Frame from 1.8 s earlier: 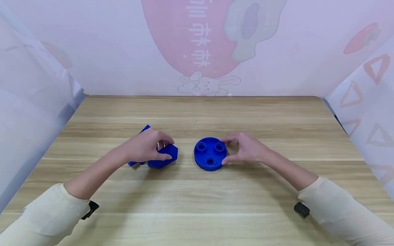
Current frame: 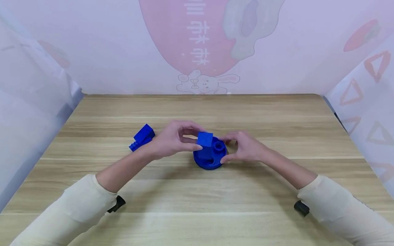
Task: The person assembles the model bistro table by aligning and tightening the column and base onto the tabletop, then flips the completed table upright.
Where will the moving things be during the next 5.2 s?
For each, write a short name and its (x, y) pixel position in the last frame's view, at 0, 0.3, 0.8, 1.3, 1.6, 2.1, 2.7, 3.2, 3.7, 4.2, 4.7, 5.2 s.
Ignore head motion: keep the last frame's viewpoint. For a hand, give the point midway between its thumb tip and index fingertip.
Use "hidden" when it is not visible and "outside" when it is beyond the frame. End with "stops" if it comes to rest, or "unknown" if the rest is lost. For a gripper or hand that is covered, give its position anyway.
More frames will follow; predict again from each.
blue square threaded leg: (205, 146) (209, 150) (212, 151) (212, 150) (212, 150) (215, 155) (215, 156) (216, 156) (212, 157) (207, 157) (208, 155) (206, 153)
left hand: (197, 140) (201, 143) (205, 145) (206, 144) (206, 145) (211, 153) (210, 154) (209, 157) (207, 156) (205, 156) (202, 154) (202, 151)

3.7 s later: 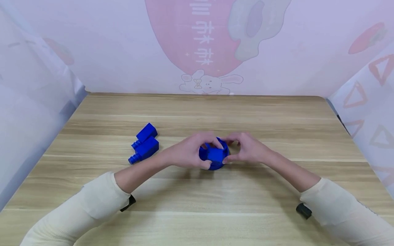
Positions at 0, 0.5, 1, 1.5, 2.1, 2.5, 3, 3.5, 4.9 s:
left hand: (210, 156) (207, 157) (204, 154) (205, 151) (204, 148) (207, 145) (205, 147) (208, 148) (205, 158)

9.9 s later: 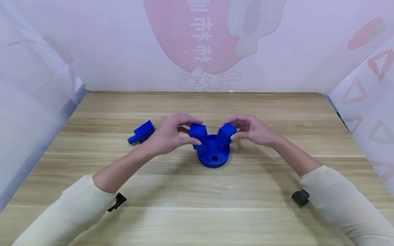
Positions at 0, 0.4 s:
blue square threaded leg: (199, 138) (210, 146)
left hand: (194, 133) (208, 143)

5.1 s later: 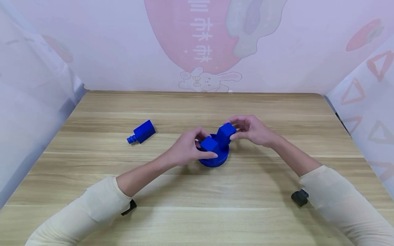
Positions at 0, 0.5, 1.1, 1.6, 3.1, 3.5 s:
blue square threaded leg: (211, 148) (214, 149) (215, 147) (219, 150) (214, 155) (215, 155)
left hand: (206, 146) (211, 145) (210, 144) (213, 147) (208, 155) (209, 155)

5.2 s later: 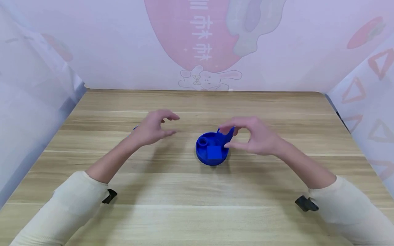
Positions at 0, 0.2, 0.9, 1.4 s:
blue square threaded leg: (225, 135) (225, 135) (218, 128) (215, 127)
blue square threaded leg: (214, 153) (214, 153) (220, 150) (227, 145)
left hand: (171, 126) (163, 122) (149, 123) (146, 123)
right hand: (215, 139) (209, 152) (212, 152) (219, 145)

